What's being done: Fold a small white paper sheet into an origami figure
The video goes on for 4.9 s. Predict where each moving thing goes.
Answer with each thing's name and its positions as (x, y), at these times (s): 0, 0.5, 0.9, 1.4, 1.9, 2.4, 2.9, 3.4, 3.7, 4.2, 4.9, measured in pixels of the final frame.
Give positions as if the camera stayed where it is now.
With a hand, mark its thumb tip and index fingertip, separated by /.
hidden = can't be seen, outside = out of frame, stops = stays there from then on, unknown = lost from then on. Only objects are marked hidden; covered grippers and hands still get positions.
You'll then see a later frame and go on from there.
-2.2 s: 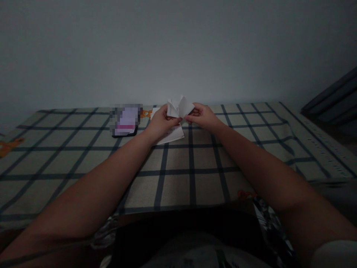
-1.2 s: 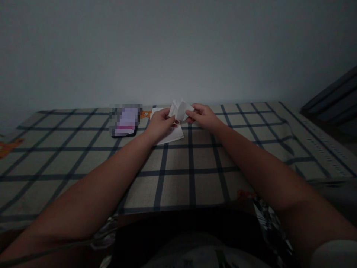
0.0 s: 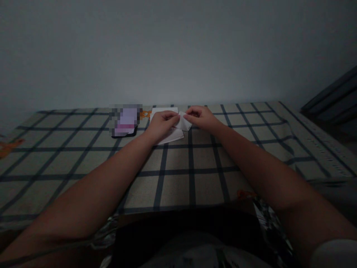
folded white origami paper: (183, 121) (183, 121) (181, 117) (180, 117) (181, 121) (180, 122) (180, 116) (181, 113) (181, 113) (185, 113) (186, 113)
right hand: (183, 117)/(186, 119) (183, 118)/(185, 119) (183, 116)/(182, 109) (184, 115)/(186, 116) (183, 118)/(185, 120) (183, 119)/(185, 121) (184, 115)/(186, 116) (183, 114)/(188, 115) (184, 116)/(187, 115) (183, 116)/(184, 115) (183, 121)/(183, 117)

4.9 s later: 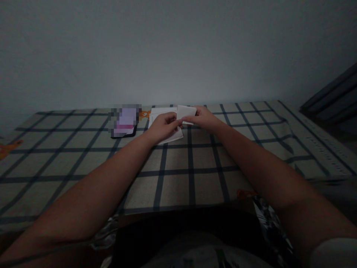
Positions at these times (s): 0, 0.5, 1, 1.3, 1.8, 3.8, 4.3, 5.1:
folded white origami paper: (186, 113) (185, 112) (183, 114) (182, 116) (180, 112) (178, 121) (173, 117) (180, 123)
left hand: (184, 121)/(180, 127) (182, 117)/(176, 125) (182, 118)/(177, 123) (181, 118)/(176, 124) (179, 114)/(175, 118) unknown
right hand: (182, 121)/(183, 117) (185, 108)/(192, 112) (184, 108)/(190, 114) (183, 116)/(190, 116) (185, 108)/(189, 114) (180, 120)/(181, 121) (182, 122)/(172, 116) (182, 119)/(176, 115)

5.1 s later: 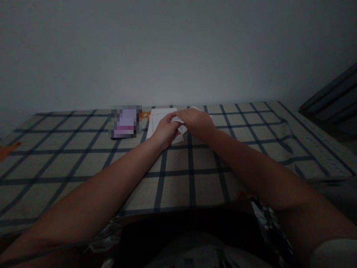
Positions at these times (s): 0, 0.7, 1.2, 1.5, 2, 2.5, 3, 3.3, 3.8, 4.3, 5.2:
folded white origami paper: (180, 124) (174, 119) (177, 121) (181, 121) (179, 119) (177, 115) (177, 115) (177, 117) (181, 121) (177, 116) (181, 120)
left hand: (186, 122)/(182, 113) (179, 120)/(174, 107) (181, 119)/(178, 116) (183, 115)/(179, 117) (181, 115)/(179, 114) (180, 113)/(178, 112) (180, 112)/(178, 111) (182, 115)/(179, 112) (183, 117)/(180, 119) (179, 111)/(179, 111) (182, 115)/(180, 120)
right hand: (182, 120)/(176, 115) (179, 123)/(174, 117) (181, 117)/(179, 118) (183, 112)/(183, 116) (183, 115)/(186, 117) (185, 111)/(182, 114) (185, 113)/(183, 115) (184, 116)/(181, 114) (182, 119)/(184, 119) (184, 113)/(181, 113) (183, 121)/(185, 118)

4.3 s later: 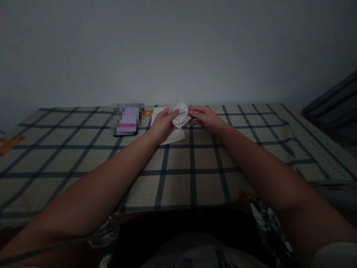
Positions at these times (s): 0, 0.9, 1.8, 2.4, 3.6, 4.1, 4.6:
folded white origami paper: (180, 115) (184, 119) (182, 118) (183, 120) (184, 123) (183, 121) (183, 116)
left hand: (182, 110)/(182, 110) (185, 114)/(182, 119) unknown
right hand: (187, 112)/(184, 113) (185, 120)/(187, 117) (185, 119)/(187, 115) (184, 120)/(186, 119) (185, 123)/(187, 121) (184, 119)/(187, 116) (185, 115)/(187, 113)

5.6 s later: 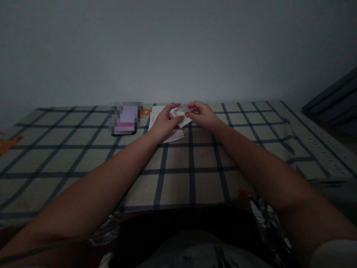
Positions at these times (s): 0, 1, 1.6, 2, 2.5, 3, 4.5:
right hand: (184, 116)/(185, 110) (186, 111)/(189, 106) (184, 115)/(187, 109) (184, 118)/(185, 112) (186, 119)/(186, 116) stops

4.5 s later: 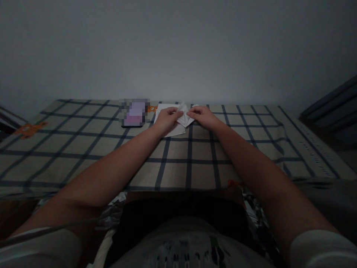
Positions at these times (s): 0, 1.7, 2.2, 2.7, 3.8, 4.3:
folded white origami paper: (185, 115) (184, 120) stops
left hand: (184, 113)/(182, 113) (187, 114)/(182, 118) (187, 116)/(186, 117) (188, 116)/(186, 116) (188, 116)/(186, 119) (188, 118)/(186, 119)

